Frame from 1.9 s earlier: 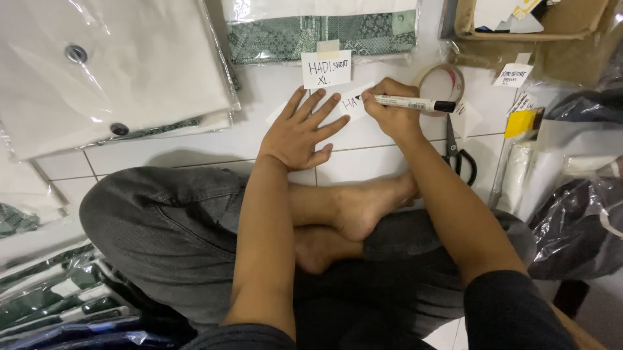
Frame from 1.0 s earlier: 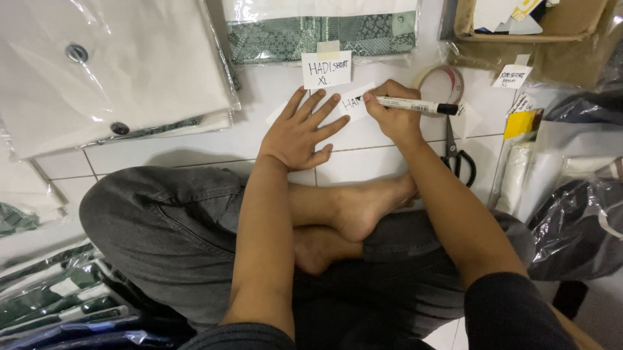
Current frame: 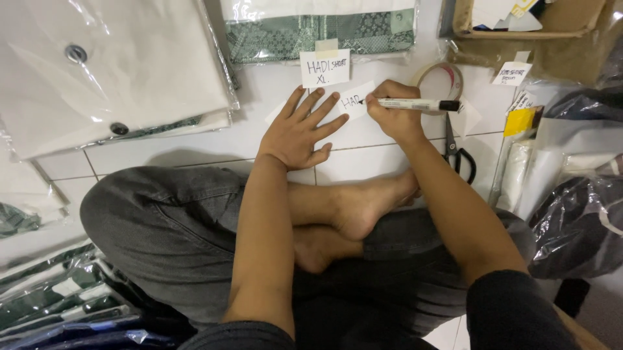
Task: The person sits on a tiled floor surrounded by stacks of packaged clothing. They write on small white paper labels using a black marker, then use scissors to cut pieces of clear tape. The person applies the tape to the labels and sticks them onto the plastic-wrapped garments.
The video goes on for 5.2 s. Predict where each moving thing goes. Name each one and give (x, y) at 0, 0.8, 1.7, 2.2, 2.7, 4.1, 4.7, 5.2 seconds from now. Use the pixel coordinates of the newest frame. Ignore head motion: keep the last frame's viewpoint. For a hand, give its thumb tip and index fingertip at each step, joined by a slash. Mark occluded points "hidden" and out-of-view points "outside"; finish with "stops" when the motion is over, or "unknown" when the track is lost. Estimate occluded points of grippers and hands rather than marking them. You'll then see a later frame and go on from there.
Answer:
white marker with black tip: (411, 104) (411, 97) (428, 100) (411, 99) stops
black marker cap: (450, 105) (450, 98) (473, 105) (450, 101) (452, 107) (450, 107) (450, 105) (454, 103)
right hand: (369, 96)/(376, 104) (368, 89)/(377, 99) (386, 89)/(393, 100) (371, 92)/(379, 101) (373, 87)/(380, 97) stops

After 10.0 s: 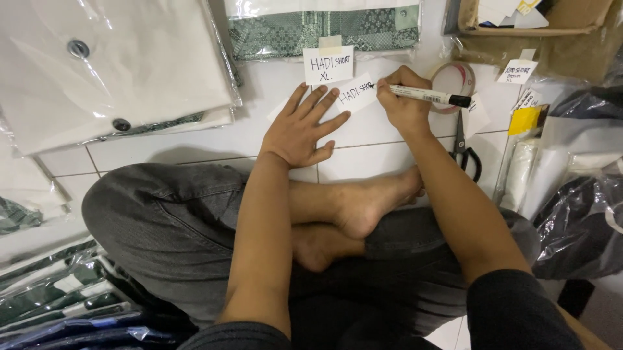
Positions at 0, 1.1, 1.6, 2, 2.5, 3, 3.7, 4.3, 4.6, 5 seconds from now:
white marker with black tip: (422, 94) (425, 95) (420, 91) (425, 93) (434, 108) (413, 132) (398, 135) (402, 130) (398, 130) (397, 125)
black marker cap: (460, 101) (465, 102) (459, 99) (462, 102) (477, 121) (449, 153) (431, 154) (437, 150) (431, 148) (430, 143)
right hand: (382, 84)/(389, 93) (386, 86)/(393, 93) (378, 81)/(386, 89) (384, 81)/(392, 90) (398, 94)/(397, 98) (383, 108)/(387, 106) (363, 113)/(371, 115) (369, 110)/(373, 109) (364, 108)/(370, 108) (363, 105)/(369, 105)

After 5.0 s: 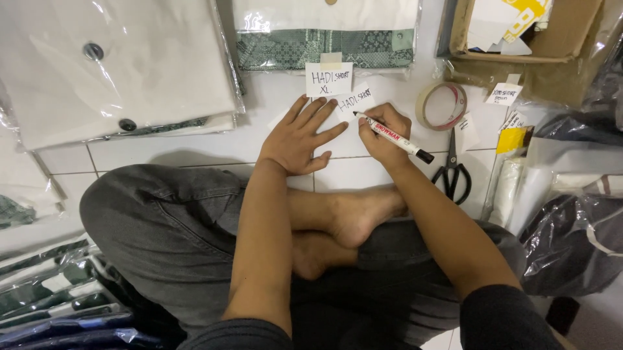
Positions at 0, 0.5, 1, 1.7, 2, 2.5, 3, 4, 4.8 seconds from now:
white marker with black tip: (393, 137) (400, 126) (397, 125) (397, 125) (395, 129) (405, 128) (411, 134) (402, 126) (405, 130)
black marker cap: (424, 156) (435, 138) (430, 138) (432, 135) (428, 141) (441, 139) (446, 151) (437, 137) (439, 141)
right hand: (363, 117)/(368, 117) (365, 114)/(368, 113) (364, 111)/(368, 117) (363, 113)/(369, 123) (362, 115)/(367, 123) (373, 113)/(376, 122) (379, 112)/(383, 122) (369, 110)/(373, 120) (373, 114)/(376, 121)

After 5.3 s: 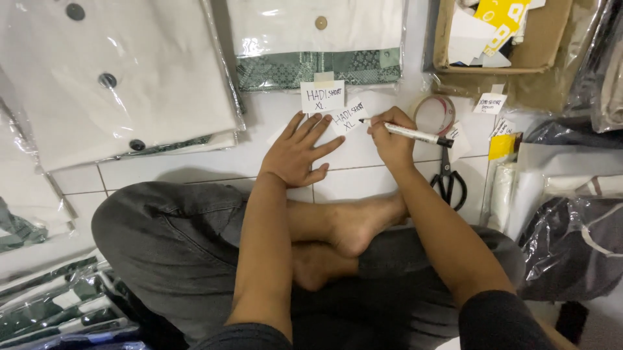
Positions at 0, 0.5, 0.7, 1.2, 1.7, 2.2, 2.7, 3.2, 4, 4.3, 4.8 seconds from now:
white marker with black tip: (408, 133) (396, 144) (396, 146) (387, 142) (392, 136) (385, 137) (384, 137) (385, 135) (389, 138) (402, 130) (390, 134)
black marker cap: (445, 142) (432, 157) (428, 162) (420, 149) (428, 141) (419, 143) (419, 142) (419, 141) (423, 141) (441, 132) (423, 138)
right hand: (375, 122)/(376, 127) (364, 130)/(364, 132) (364, 128)/(367, 133) (353, 131)/(357, 137) (358, 130)/(364, 136) (350, 129)/(357, 136) (348, 130)/(357, 137) (351, 126)/(358, 134) (354, 130)/(359, 137) (366, 125)/(370, 132) (355, 129)/(362, 136)

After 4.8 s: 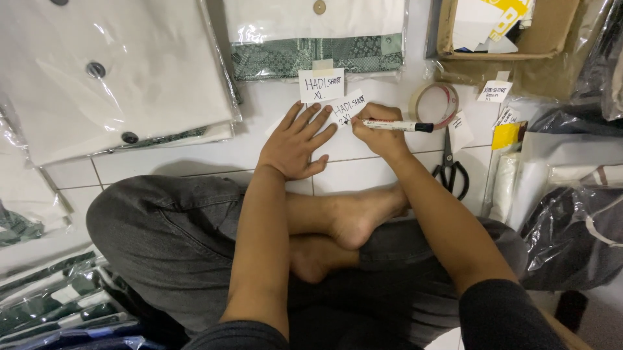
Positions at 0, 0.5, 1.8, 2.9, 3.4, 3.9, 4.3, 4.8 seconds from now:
white marker with black tip: (389, 124) (492, 161) (436, 233) (425, 236) (411, 235) (399, 212) (363, 223) (358, 229)
black marker cap: (423, 127) (533, 202) (398, 228) (342, 182) (353, 198) (347, 190) (342, 196) (336, 203)
white paper label marked HADI SHORT 2XL: (349, 110) (351, 104) (360, 162) stops
roll of tape: (433, 105) (433, 105) (433, 105) (433, 105) (433, 105) (433, 105) (433, 105) (387, 181)
left hand: (326, 156)/(337, 122) (325, 155)/(339, 123) (340, 190)/(341, 157) (340, 189)/(340, 173) (355, 208)/(354, 189) (346, 190)/(348, 181) (336, 197)/(334, 193) (328, 159)/(338, 155)
right hand: (354, 120)/(361, 126) (483, 138)/(458, 125) (421, 198)/(441, 182) (406, 196)/(396, 192) (389, 200)/(382, 203) (377, 185)/(372, 192) (414, 160)/(444, 132) (415, 202)/(409, 214)

